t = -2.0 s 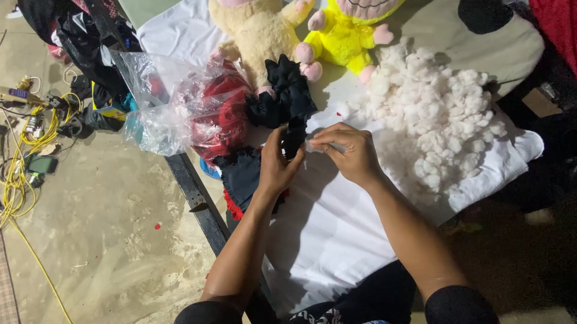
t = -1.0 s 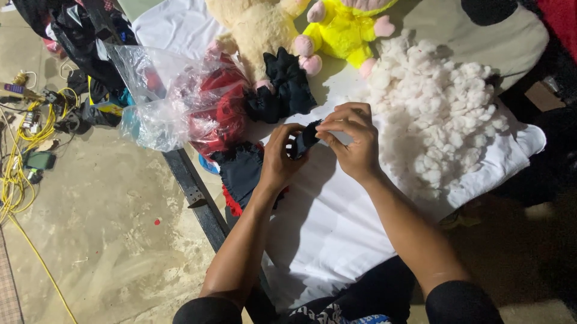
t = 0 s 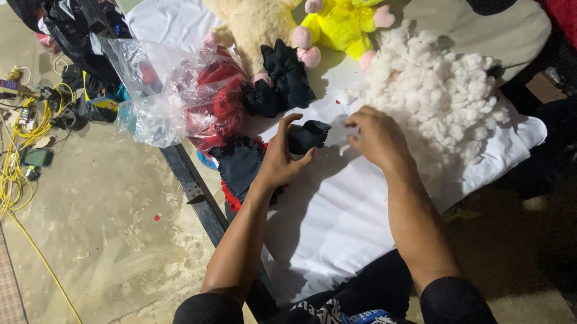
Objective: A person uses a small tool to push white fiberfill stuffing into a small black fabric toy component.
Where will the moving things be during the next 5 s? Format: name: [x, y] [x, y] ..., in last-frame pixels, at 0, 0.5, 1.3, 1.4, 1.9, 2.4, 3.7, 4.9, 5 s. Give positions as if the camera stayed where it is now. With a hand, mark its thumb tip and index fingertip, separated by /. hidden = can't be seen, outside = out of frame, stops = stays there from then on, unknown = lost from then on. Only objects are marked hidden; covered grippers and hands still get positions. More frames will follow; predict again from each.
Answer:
small black fabric toy piece: [307, 136] [293, 133] [287, 135] [286, 134] [284, 135] [287, 135] [283, 136] [292, 139] [292, 139]
left hand: [312, 153]/[300, 117] [311, 147]/[286, 116] [313, 142]/[296, 128] [310, 140]/[296, 123] [305, 138]/[294, 123] [310, 141]/[298, 124] [295, 136]/[291, 126] [301, 148]/[300, 131] [301, 147]/[299, 132]
right hand: [355, 139]/[348, 129] [339, 135]/[332, 129] [319, 128]/[316, 123] [317, 131]/[315, 124] [320, 135]/[311, 128] [314, 138]/[309, 125] [317, 126]/[309, 126] stops

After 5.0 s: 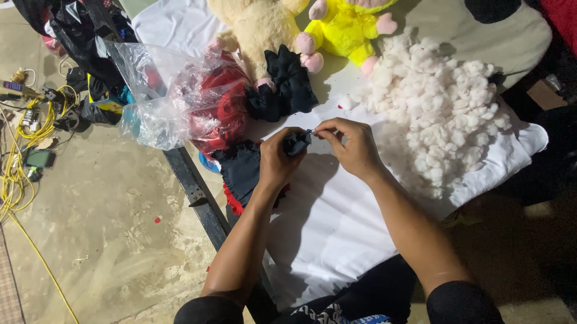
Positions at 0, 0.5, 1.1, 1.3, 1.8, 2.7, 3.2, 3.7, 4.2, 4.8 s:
left hand: [305, 151]/[303, 135] [307, 153]/[306, 136] [305, 151]/[305, 135] [305, 152]/[304, 133] [308, 154]/[308, 135] [312, 159]/[307, 127] [313, 147]/[302, 128] [314, 146]/[302, 134] [312, 142]/[296, 124] [320, 148]/[302, 113]
right hand: [321, 130]/[315, 131] [319, 134]/[317, 136] [317, 137]/[322, 144] [323, 132]/[320, 133] [321, 128]/[323, 125] [326, 135]/[311, 135] [313, 148]/[309, 133] [312, 146]/[310, 143] [325, 125]/[322, 127] [323, 133]/[322, 135]

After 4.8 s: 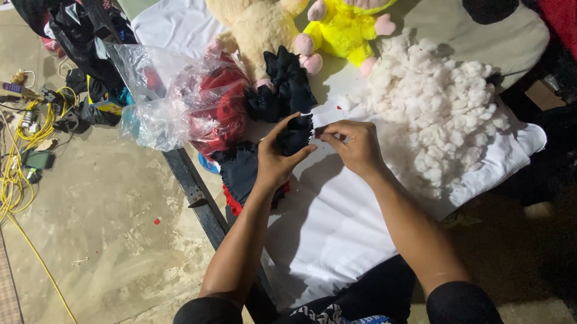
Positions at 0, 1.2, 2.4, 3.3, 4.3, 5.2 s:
thin needle-like metal tool: [316, 136] [314, 128] [318, 130] [316, 132] [325, 128] [333, 122]
left hand: [320, 148]/[301, 113] [311, 139]/[302, 136] [310, 138]/[300, 140] [309, 138]/[301, 140] [311, 139]/[301, 143] [311, 145]/[303, 133]
right hand: [323, 133]/[321, 134] [328, 128]/[318, 126] [323, 127]/[336, 148] [319, 128]/[321, 132] [329, 128]/[326, 126] [331, 125]/[327, 124]

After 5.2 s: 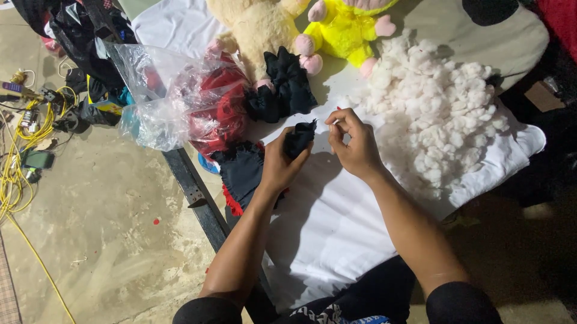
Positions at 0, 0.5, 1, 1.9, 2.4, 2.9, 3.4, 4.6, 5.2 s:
small black fabric toy piece: [299, 139] [303, 142] [307, 145] [310, 149] [285, 133] [303, 143] [303, 144] [292, 149] [301, 156]
thin needle-like metal tool: [334, 123] [332, 131] [315, 131] hidden hidden hidden hidden hidden hidden
small tuft of white fiberfill: hidden hidden hidden hidden [345, 103] [345, 103] [345, 102] hidden [320, 112]
left hand: [312, 145]/[304, 134] [314, 150]/[307, 133] [315, 155]/[313, 132] [313, 160]/[318, 134] [293, 145]/[285, 115] [314, 147]/[302, 134] [313, 151]/[306, 132] [308, 145]/[305, 135] [316, 153]/[317, 131]
right hand: [332, 126]/[328, 125] [329, 127]/[335, 129] [322, 129]/[315, 131] [305, 162]/[318, 156] [381, 108]/[376, 91] [398, 103]/[399, 86] [359, 106]/[351, 92] [346, 108]/[344, 105] [333, 121]/[325, 111]

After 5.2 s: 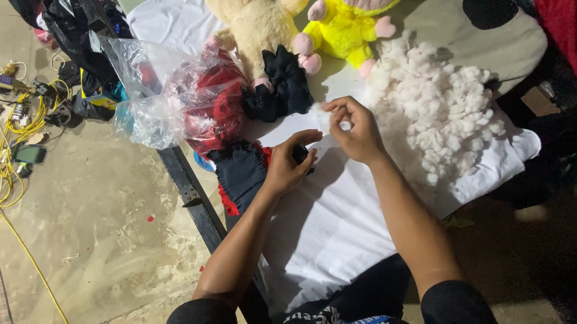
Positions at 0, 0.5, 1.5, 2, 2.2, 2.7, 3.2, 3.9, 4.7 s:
small black fabric toy piece: [300, 156] [293, 150] [271, 142] [263, 142] [265, 142] [268, 142] [269, 141] stops
thin needle-like metal tool: hidden hidden hidden hidden [313, 142] [309, 131] [311, 132] [314, 129] [308, 134]
left hand: [315, 153]/[317, 131] [317, 145]/[304, 115] [285, 128]/[282, 127] [267, 125]/[267, 126] [271, 125]/[270, 126] [275, 124]/[273, 125] [278, 126]/[278, 125] [286, 127]/[283, 126] [285, 128]/[283, 126]
right hand: [333, 121]/[325, 111] [326, 117]/[328, 103] [327, 117]/[324, 119] [325, 119]/[324, 126] [313, 143]/[319, 138] [316, 128]/[311, 122] [322, 131]/[313, 133] [323, 132]/[309, 129] [317, 132]/[308, 135]

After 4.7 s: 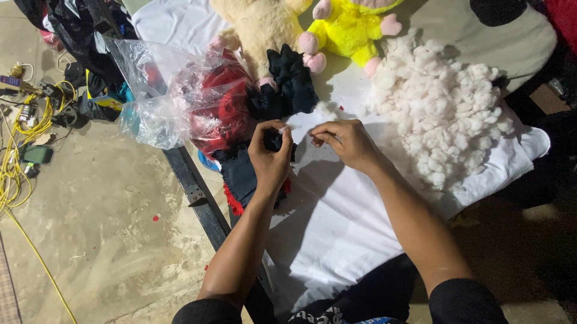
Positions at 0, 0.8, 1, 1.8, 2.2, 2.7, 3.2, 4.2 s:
small black fabric toy piece: [275, 142] [274, 142] [274, 142] [288, 145] [273, 142] stops
thin needle-like metal tool: [311, 135] [313, 130] [309, 126] [308, 134] [321, 127] [315, 142] [313, 132] [316, 141]
left hand: [287, 129]/[286, 127] [287, 128]/[284, 126] [286, 127]/[284, 126] [307, 136]/[303, 134] [283, 127]/[281, 127] stops
right hand: [320, 132]/[311, 136] [324, 125]/[312, 126] [334, 118]/[315, 113] [316, 133]/[313, 134] [325, 124]/[322, 126] [315, 137]/[319, 140] [324, 126]/[316, 132] [315, 139]/[320, 142]

